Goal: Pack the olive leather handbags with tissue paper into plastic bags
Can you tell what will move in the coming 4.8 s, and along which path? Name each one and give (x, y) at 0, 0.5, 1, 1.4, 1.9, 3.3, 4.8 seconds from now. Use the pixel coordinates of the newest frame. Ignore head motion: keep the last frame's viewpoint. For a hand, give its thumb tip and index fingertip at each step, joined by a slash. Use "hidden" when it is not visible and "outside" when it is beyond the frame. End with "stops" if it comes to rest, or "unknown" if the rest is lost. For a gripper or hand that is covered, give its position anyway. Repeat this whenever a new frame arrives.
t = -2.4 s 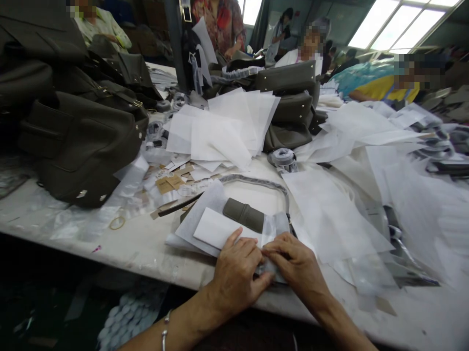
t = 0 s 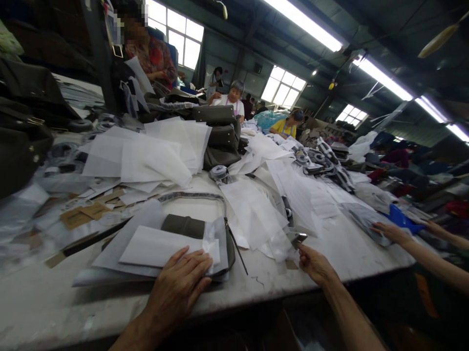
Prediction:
piece of clear tape: (299, 243) (259, 247) (210, 252) (207, 250) (210, 246) hidden hidden
left hand: (207, 275)/(215, 262) (210, 278)/(214, 264) (209, 281)/(212, 265) (208, 275)/(211, 262) (208, 277)/(212, 263) (197, 284)/(205, 264) (148, 265)/(159, 247)
right hand: (297, 243)/(303, 253) outside (214, 249)/(210, 246) (211, 249)/(207, 242) (210, 230)/(210, 220) (212, 280)/(201, 262) (218, 241)/(213, 232)

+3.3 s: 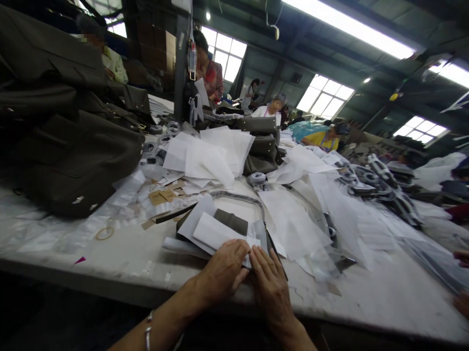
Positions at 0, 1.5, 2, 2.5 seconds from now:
olive handbag wrapped in white tissue: (221, 231) (231, 227) (235, 227) (239, 226)
left hand: (243, 270)/(252, 255) (209, 242)/(216, 230) unknown
right hand: (257, 271)/(249, 252) (267, 237)/(262, 228) (334, 232)/(323, 223) (347, 226)/(339, 222)

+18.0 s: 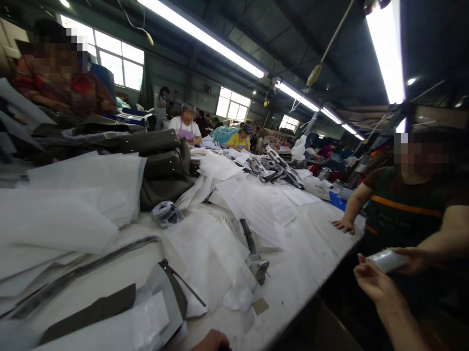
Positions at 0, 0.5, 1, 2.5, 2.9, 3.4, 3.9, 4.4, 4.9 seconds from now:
roll of clear plastic film: (387, 260) (364, 276) (330, 300) outside outside outside outside outside outside

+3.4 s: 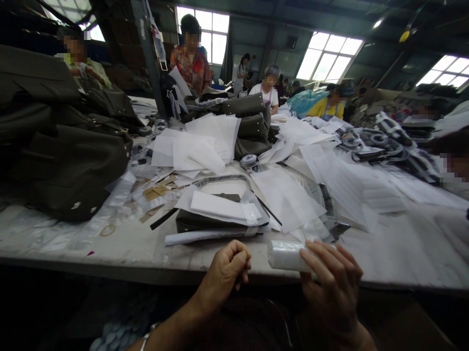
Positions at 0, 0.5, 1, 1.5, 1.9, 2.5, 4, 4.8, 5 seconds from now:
roll of clear plastic film: (295, 256) (287, 261) (285, 260) (280, 261) (281, 261) (278, 259) (267, 260) (273, 257) (275, 252)
left hand: (249, 250)/(246, 262) (273, 259)/(275, 256) (266, 260)/(267, 261) (258, 261)/(258, 263) (255, 254)/(258, 261) (245, 257)/(249, 250) (235, 244)/(236, 249) (244, 252)/(252, 243) (235, 246)/(244, 245)
right hand: (309, 263)/(303, 254) (292, 269)/(297, 250) (293, 269)/(293, 253) (297, 267)/(287, 257) (297, 266)/(291, 256) (293, 265)/(292, 254) (287, 267)/(277, 255) (290, 264)/(283, 252) (290, 261)/(284, 248)

